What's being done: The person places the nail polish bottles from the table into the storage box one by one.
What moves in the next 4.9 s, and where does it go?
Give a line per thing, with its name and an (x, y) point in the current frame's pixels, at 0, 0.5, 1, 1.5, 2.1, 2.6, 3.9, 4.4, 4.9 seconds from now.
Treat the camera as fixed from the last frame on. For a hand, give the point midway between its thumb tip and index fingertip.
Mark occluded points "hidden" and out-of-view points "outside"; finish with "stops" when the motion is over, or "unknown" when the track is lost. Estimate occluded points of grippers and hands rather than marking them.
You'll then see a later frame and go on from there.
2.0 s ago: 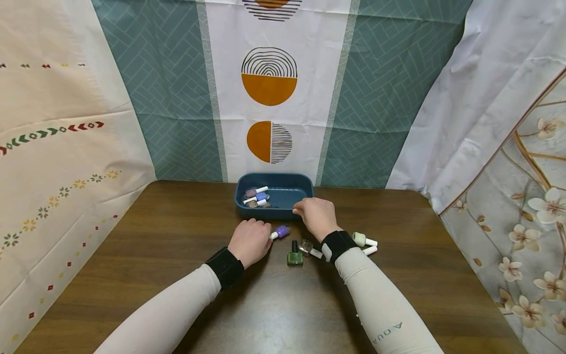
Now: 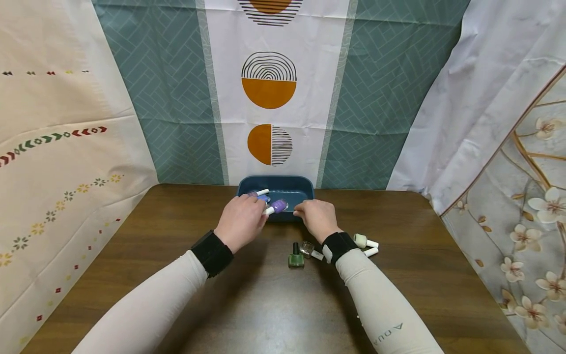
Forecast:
purple nail polish bottle with white cap: (278, 206) (271, 194) (265, 191) (262, 190) (261, 192) (261, 192) (259, 196) stops
left hand: (261, 213) (254, 202) (250, 200) (249, 199) (250, 199) (249, 200) (261, 207) (258, 213) (257, 215)

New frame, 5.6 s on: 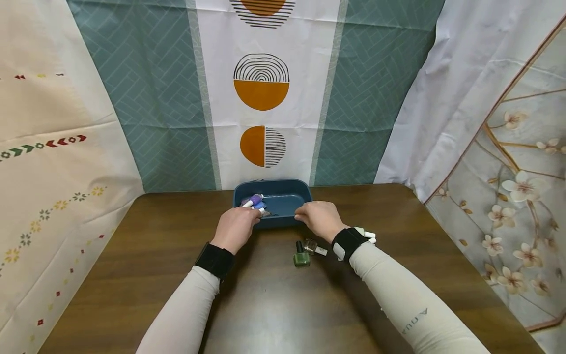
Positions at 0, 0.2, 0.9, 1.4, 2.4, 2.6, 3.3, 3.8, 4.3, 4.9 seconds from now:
silver glitter nail polish bottle with white cap: (312, 246) (312, 246) (312, 246) (312, 246) (311, 246) (311, 247) (311, 247) (311, 244) (312, 233) (306, 213)
right hand: (292, 217) (294, 215) (314, 229) (321, 251) (318, 256) (317, 255) (317, 254) (318, 250) (318, 238) (313, 218)

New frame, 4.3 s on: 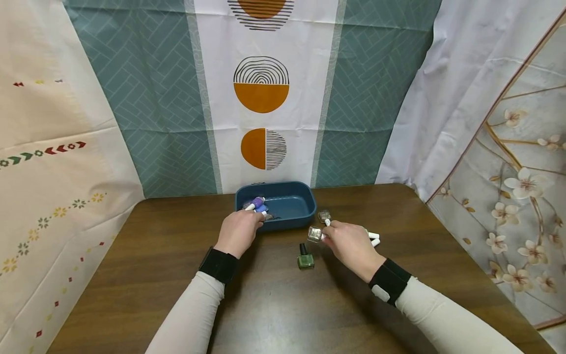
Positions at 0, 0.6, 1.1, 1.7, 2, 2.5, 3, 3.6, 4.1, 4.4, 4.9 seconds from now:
silver glitter nail polish bottle with white cap: (315, 235) (308, 215) (300, 207) (292, 205) (288, 206) (286, 211) stops
right hand: (321, 240) (316, 220) (307, 211) (297, 210) (295, 211) (292, 214) (293, 214) (291, 217) (292, 219) (293, 216) (289, 206)

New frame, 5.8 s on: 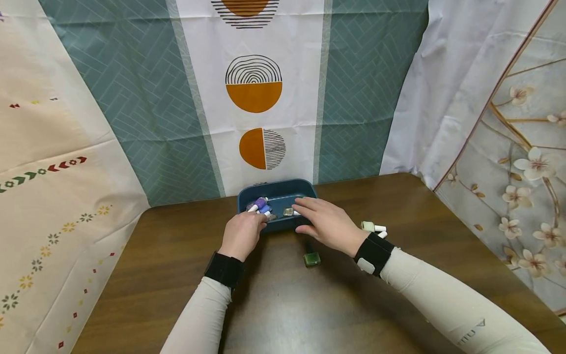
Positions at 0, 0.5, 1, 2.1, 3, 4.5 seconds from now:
dark green nail polish bottle with black cap: (311, 258) (311, 258) (311, 258) (310, 258) (311, 256) (310, 245)
right hand: (293, 220) (297, 242) (302, 257) (305, 258) (304, 256) (302, 244)

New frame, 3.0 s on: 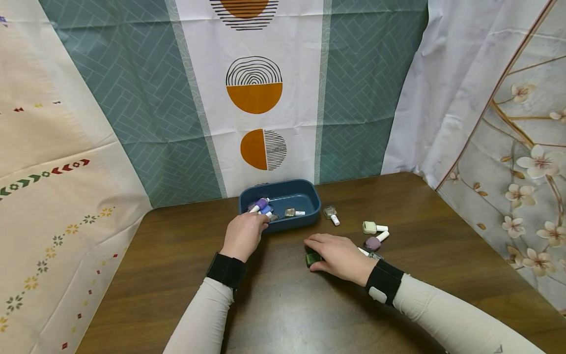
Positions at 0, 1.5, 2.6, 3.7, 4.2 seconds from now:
dark green nail polish bottle with black cap: (312, 257) (311, 246) (293, 207) (287, 203) (285, 210)
right hand: (305, 256) (304, 245) (287, 205) (282, 202) (282, 210)

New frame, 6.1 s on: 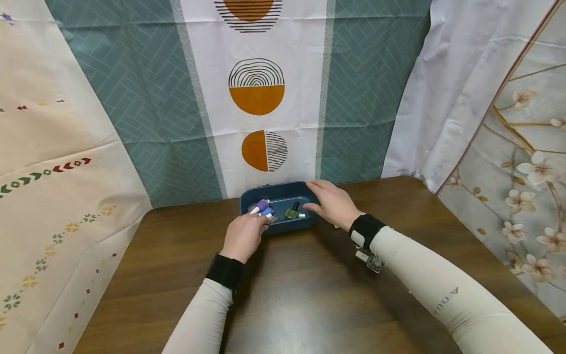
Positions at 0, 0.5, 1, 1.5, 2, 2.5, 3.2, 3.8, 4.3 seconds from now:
right hand: (303, 195) (319, 205) (333, 221) (341, 233) (345, 243) (354, 253) (360, 262) stops

